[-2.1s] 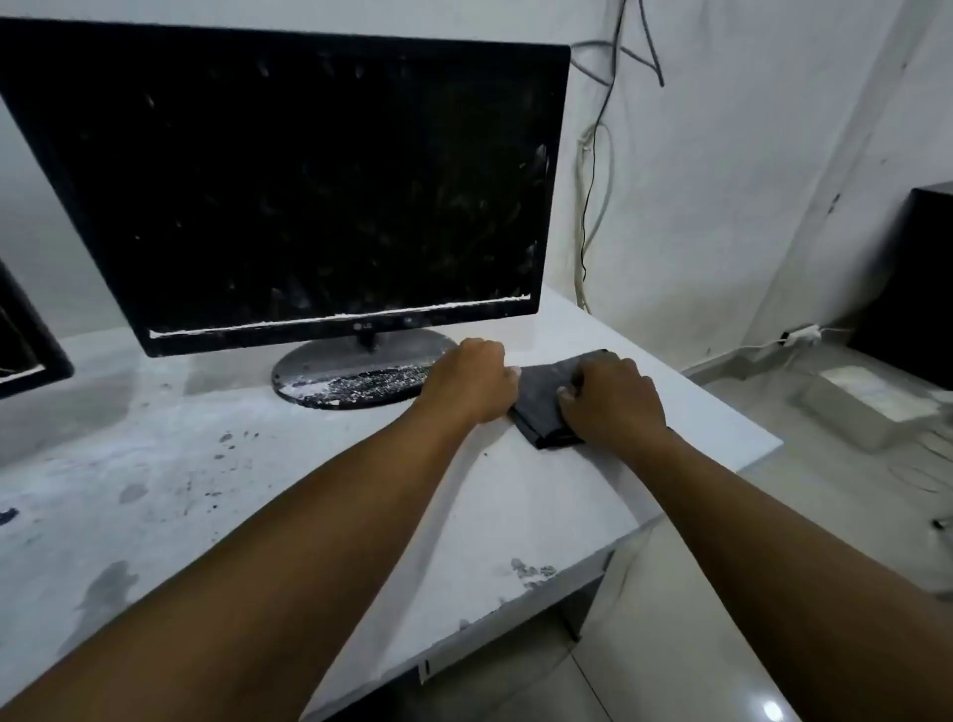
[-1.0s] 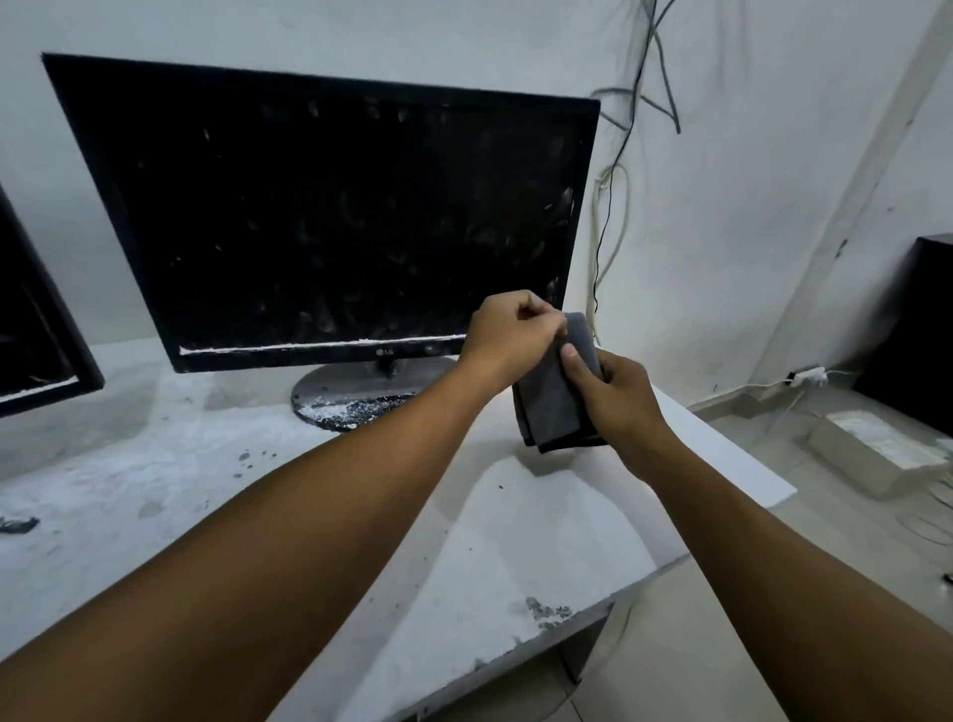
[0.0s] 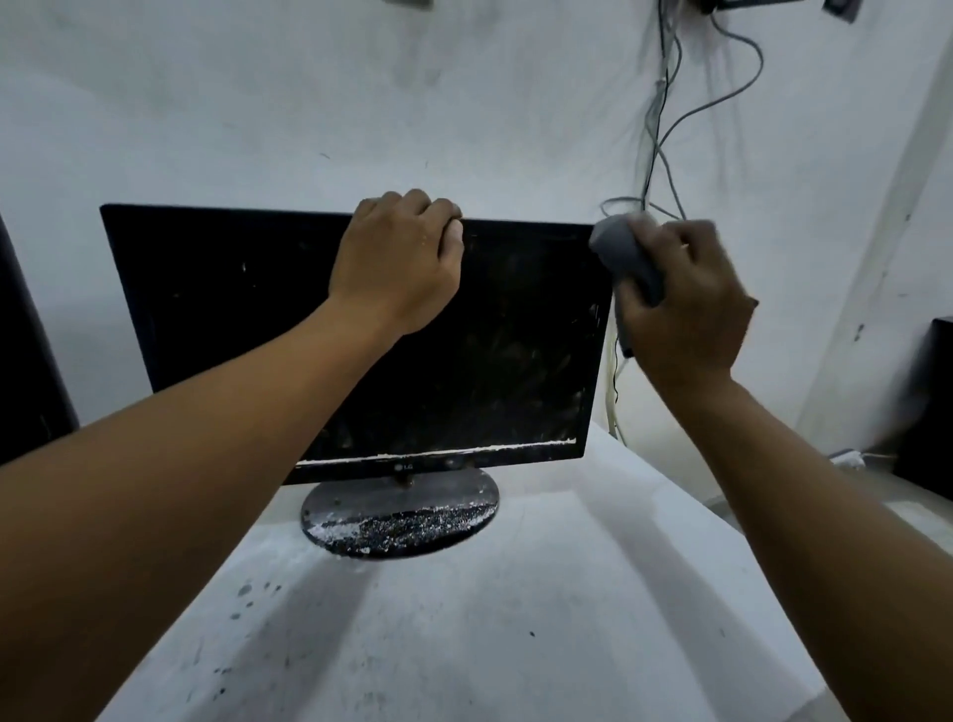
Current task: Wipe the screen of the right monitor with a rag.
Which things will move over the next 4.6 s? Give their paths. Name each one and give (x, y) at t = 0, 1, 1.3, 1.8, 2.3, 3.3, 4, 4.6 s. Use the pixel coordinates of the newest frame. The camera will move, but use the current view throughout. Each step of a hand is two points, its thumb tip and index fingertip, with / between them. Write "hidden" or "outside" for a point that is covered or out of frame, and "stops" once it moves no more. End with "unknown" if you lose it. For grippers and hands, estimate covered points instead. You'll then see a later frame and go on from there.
folded gray rag: (630, 268) (593, 275) (579, 394) (581, 389) (594, 392) (581, 343) (562, 389) (550, 350)
right hand: (636, 276)/(635, 223) (610, 314)/(585, 273) (619, 411)/(564, 395) (620, 409)/(575, 391) (631, 407)/(582, 393) (615, 367)/(567, 341) (594, 410)/(547, 395) (577, 363)/(536, 346)

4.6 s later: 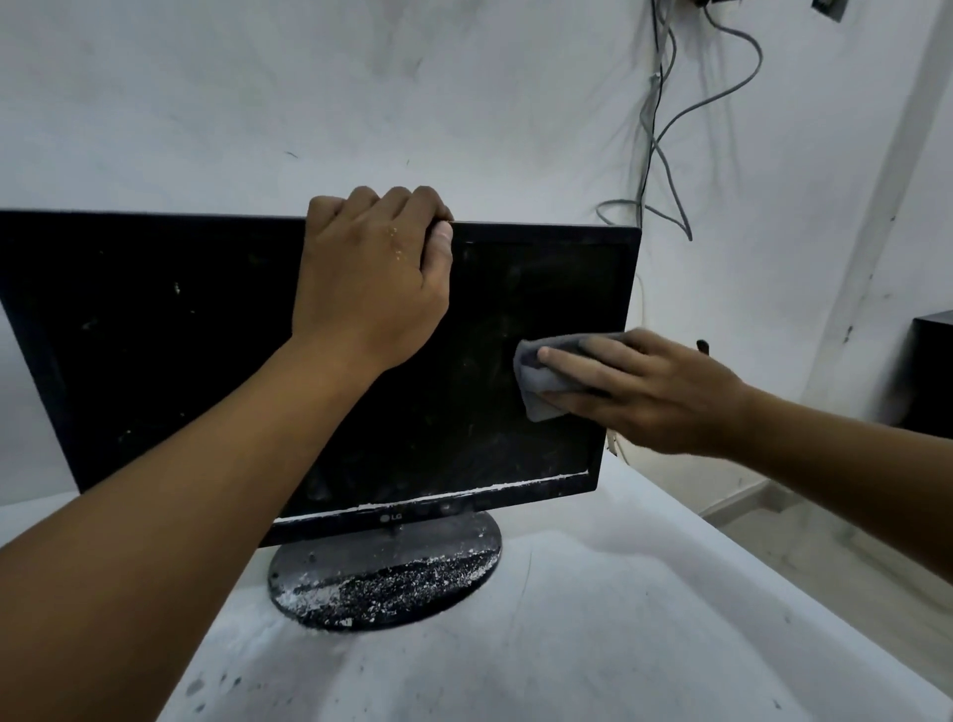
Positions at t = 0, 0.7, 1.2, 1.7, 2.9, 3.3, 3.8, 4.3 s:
folded gray rag: (561, 374) (567, 297) (565, 298) (566, 300) (561, 426) (574, 406) (563, 350) (562, 283)
left hand: (435, 219)/(434, 224) (392, 205)/(379, 219) stops
right hand: (592, 388)/(545, 370) (596, 330)/(555, 298) (593, 333)/(554, 303) (594, 329)/(552, 306) (592, 444)/(544, 437) (604, 421)/(562, 420) (590, 380)/(554, 356) (580, 331)/(555, 277)

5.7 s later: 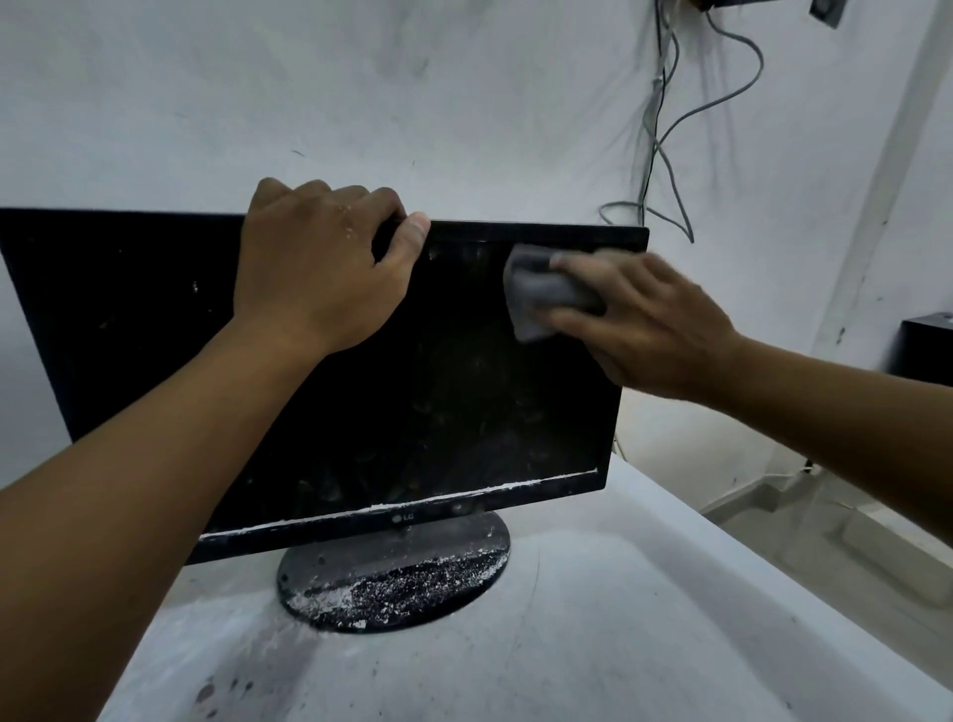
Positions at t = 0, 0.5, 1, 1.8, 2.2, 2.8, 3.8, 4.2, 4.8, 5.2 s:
folded gray rag: (551, 292) (532, 318) (539, 365) (540, 442) (541, 416) (532, 430) (530, 258) (500, 341) (500, 285) (488, 340)
left hand: (416, 207)/(393, 222) (416, 208)/(396, 224) (417, 209)/(394, 224) (418, 207)/(391, 220) (419, 209)/(392, 221) (417, 210)/(393, 220) (396, 198)/(362, 231) (364, 191)/(346, 243) (364, 191)/(345, 240) (367, 193)/(350, 234)
right hand: (582, 316)/(544, 295) (559, 332)/(526, 322) (564, 377)/(531, 371) (565, 458)/(530, 453) (568, 436)/(532, 425) (565, 444)/(526, 438) (557, 293)/(520, 259) (535, 352)/(493, 342) (530, 310)/(489, 287) (521, 351)/(482, 343)

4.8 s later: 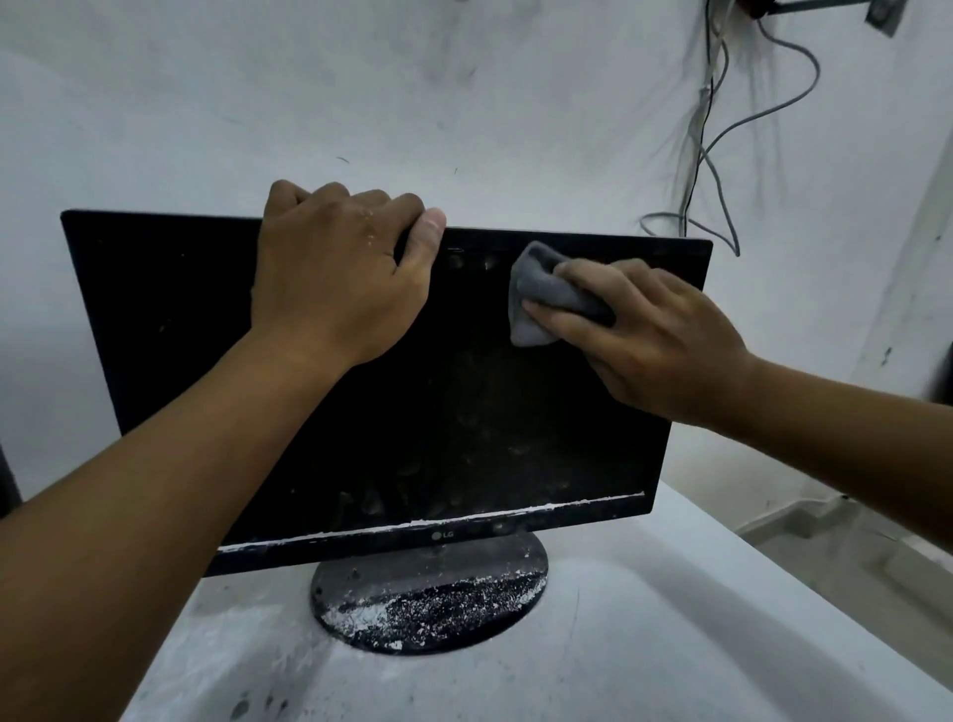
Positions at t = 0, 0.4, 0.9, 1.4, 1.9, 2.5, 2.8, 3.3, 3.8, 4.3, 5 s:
folded gray rag: (554, 296) (538, 353) (545, 414) (550, 459) (573, 480) (566, 328) (562, 435) (539, 388) (528, 368) (523, 401) (538, 334)
right hand: (584, 323)/(542, 299) (574, 366)/(532, 356) (582, 417)/(539, 416) (582, 466)/(539, 468) (604, 488)/(563, 489) (607, 352)/(554, 324) (603, 442)/(554, 434) (577, 401)/(525, 390) (552, 390)/(517, 371) (555, 411)/(523, 405) (563, 358)/(527, 338)

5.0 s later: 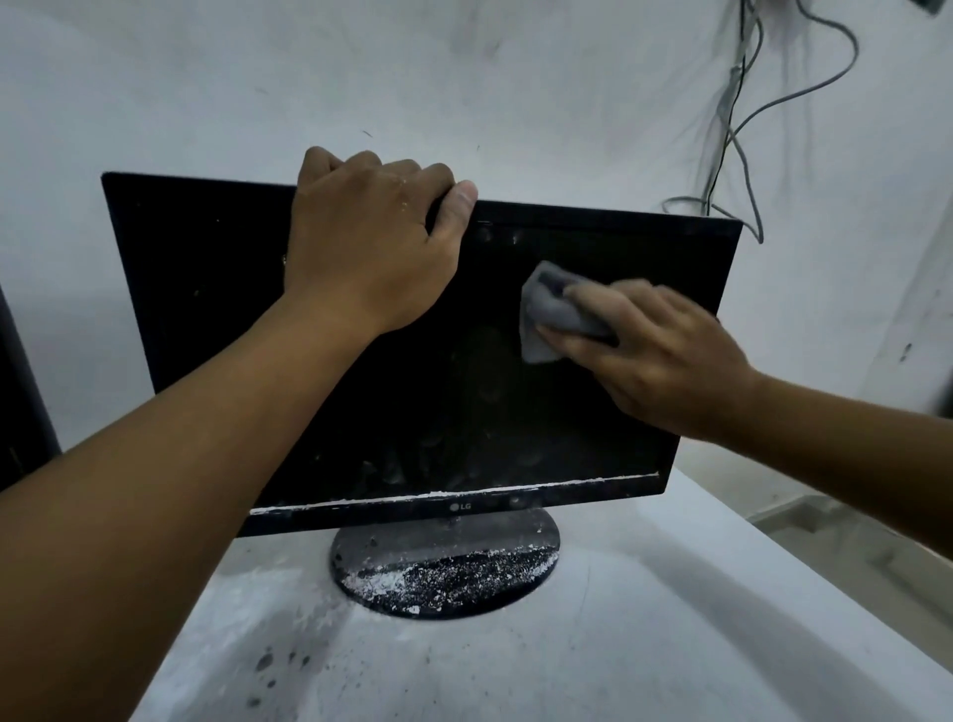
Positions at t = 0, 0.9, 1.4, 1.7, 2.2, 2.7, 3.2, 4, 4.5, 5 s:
folded gray rag: (563, 313) (552, 342) (561, 296) (529, 323) (528, 359) (530, 343) (526, 409) (513, 413) (518, 460) (508, 290)
left hand: (462, 175)/(434, 211) (465, 175)/(446, 200) (415, 169)/(386, 222) (404, 165)/(379, 221) (405, 167)/(378, 221) (406, 165)/(381, 220) (406, 165)/(380, 217) stops
right hand: (587, 337)/(552, 316) (581, 361)/(546, 349) (592, 321)/(550, 295) (560, 343)/(515, 324) (564, 367)/(525, 360) (566, 356)/(528, 348) (560, 419)/(520, 416) (542, 438)/(504, 422) (553, 478)/(502, 468) (535, 327)/(496, 291)

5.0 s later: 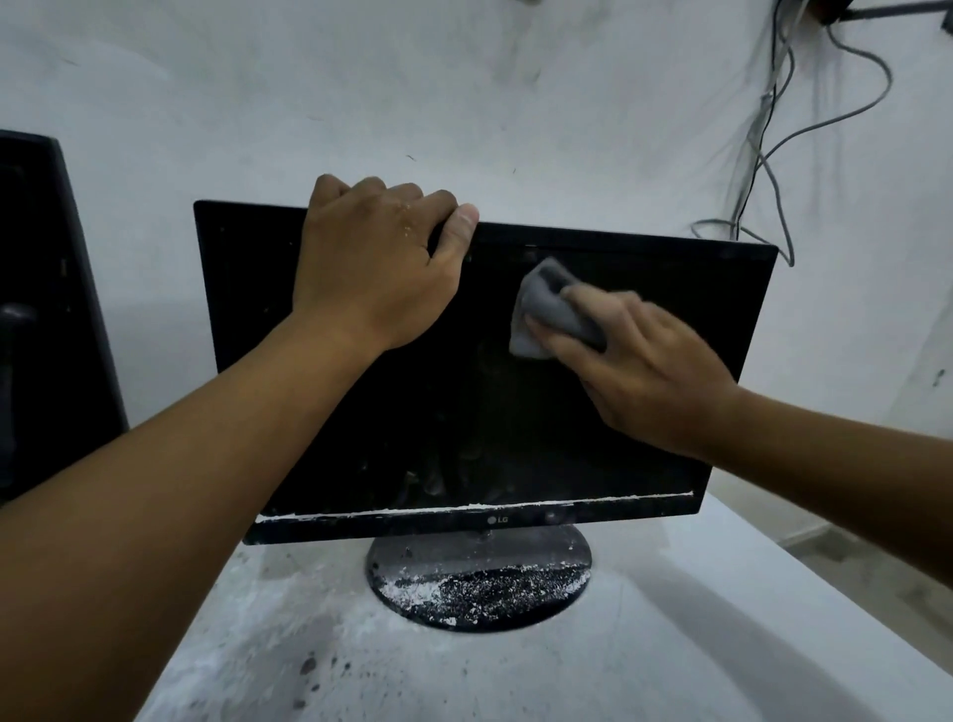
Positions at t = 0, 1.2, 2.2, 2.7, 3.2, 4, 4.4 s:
folded gray rag: (552, 311) (537, 265) (545, 386) (536, 427) (522, 469) (522, 389) (500, 431)
left hand: (463, 196)/(437, 235) (444, 199)/(429, 222) (449, 203)/(432, 216) (444, 194)/(429, 215) (439, 203)/(414, 219) (432, 200)/(405, 214) (433, 199)/(408, 212)
right hand: (577, 348)/(540, 312) (578, 306)/(529, 263) (580, 408)/(530, 386) (568, 445)/(522, 431) (559, 487)/(516, 474) (554, 410)/(510, 392) (541, 460)/(486, 434)

